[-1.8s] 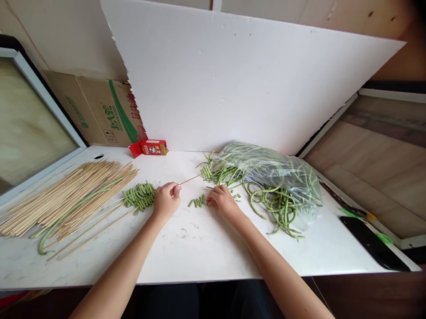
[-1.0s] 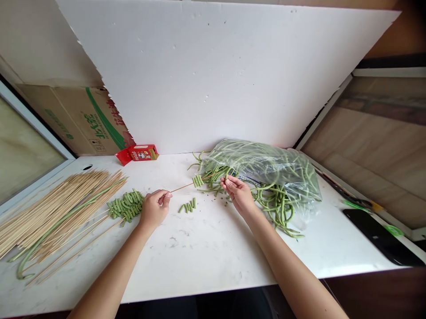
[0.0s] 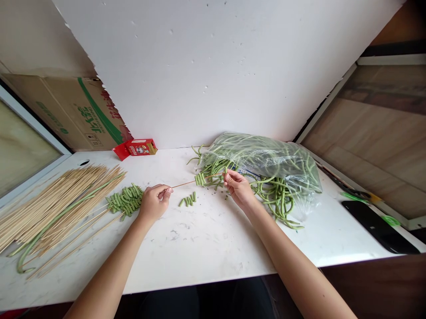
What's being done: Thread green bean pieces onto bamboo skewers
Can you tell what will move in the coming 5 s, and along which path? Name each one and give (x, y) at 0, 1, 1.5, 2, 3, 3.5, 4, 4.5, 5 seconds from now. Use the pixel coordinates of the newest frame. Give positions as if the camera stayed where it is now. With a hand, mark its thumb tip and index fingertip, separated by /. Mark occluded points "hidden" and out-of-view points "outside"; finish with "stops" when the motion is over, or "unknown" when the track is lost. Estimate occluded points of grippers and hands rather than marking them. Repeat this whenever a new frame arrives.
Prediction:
short green bean piece: (226, 173) (224, 174) (223, 173) (222, 175) (222, 177) (221, 177) (220, 179) (212, 183) hidden
right hand: (225, 176)/(225, 171) (225, 173)/(223, 173) (224, 172)/(223, 172) (223, 174)/(222, 175) (222, 175)/(221, 177) (220, 177)/(220, 177) (219, 177)/(220, 178) (211, 183)/(213, 186) (204, 189)/(205, 189)

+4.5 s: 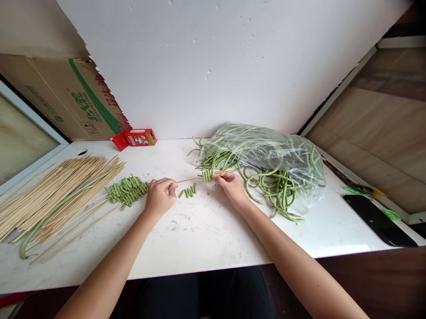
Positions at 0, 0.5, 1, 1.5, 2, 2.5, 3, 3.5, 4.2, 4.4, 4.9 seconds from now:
bamboo skewer with green bean pieces: (196, 178) (189, 167) (186, 165) (186, 165) (185, 164) (191, 171) (191, 173) stops
short green bean piece: (195, 188) (195, 188) (195, 188) (196, 188) (217, 171) (225, 165) (224, 166) stops
left hand: (174, 185)/(176, 189) (168, 179)/(171, 183) (166, 177)/(168, 182) (165, 177)/(168, 181) (164, 176)/(166, 182) (168, 179)/(169, 185) (169, 179)/(170, 185) (169, 179)/(170, 185) (167, 181)/(168, 186) stops
right hand: (213, 174)/(214, 178) (205, 180)/(206, 181) (192, 197)/(193, 187) (199, 191)/(194, 186) (216, 170)/(215, 169) (226, 165)/(225, 162) (225, 166)/(225, 163) (225, 166)/(225, 163) stops

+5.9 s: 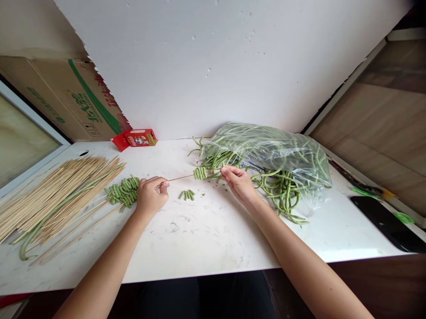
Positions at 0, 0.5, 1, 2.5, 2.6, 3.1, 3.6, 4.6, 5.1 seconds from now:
bamboo skewer with green bean pieces: (190, 175) (191, 176) (196, 179) (187, 166) (186, 166) (191, 171) (192, 173) stops
short green bean piece: (221, 169) (221, 171) (214, 175) hidden hidden hidden hidden hidden hidden
short green bean piece: hidden hidden hidden (198, 184) (203, 181) (226, 162) (225, 164) stops
right hand: (222, 169)/(223, 168) (221, 171)/(222, 169) (213, 178)/(214, 176) (199, 187)/(194, 186) (205, 181)/(201, 182) (227, 164)/(225, 162) (226, 163)/(223, 164) (224, 166)/(224, 165) (224, 165)/(223, 170)

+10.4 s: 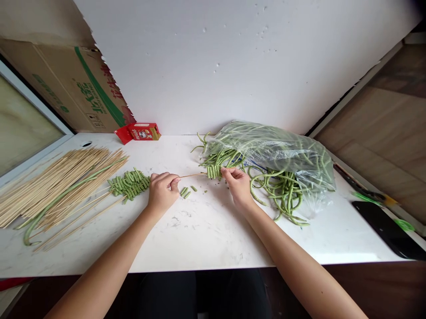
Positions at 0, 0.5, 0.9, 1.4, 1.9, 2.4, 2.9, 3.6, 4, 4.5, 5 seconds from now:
bamboo skewer with green bean pieces: (200, 174) (194, 165) (191, 162) (194, 166) (195, 168) stops
short green bean piece: (194, 188) (194, 188) (194, 188) (226, 164) (229, 162) (228, 162) (228, 162) stops
left hand: (175, 179)/(179, 183) (170, 175)/(173, 179) (166, 174)/(170, 178) (170, 175)/(172, 180) (172, 177)/(173, 181) (171, 177)/(173, 182) stops
right hand: (222, 167)/(223, 176) (201, 184)/(202, 186) (196, 187)/(194, 188) (228, 162)/(226, 161) (230, 160)/(227, 161) (229, 161)/(226, 161) (228, 161)/(226, 162) (229, 160)/(225, 162) stops

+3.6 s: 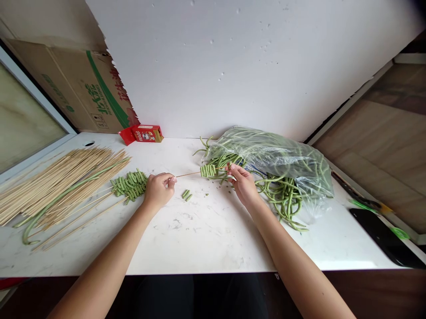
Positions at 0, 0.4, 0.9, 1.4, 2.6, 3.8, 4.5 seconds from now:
short green bean piece: (230, 167) (229, 166) (229, 167) (228, 168) (226, 170) (226, 171) (221, 170)

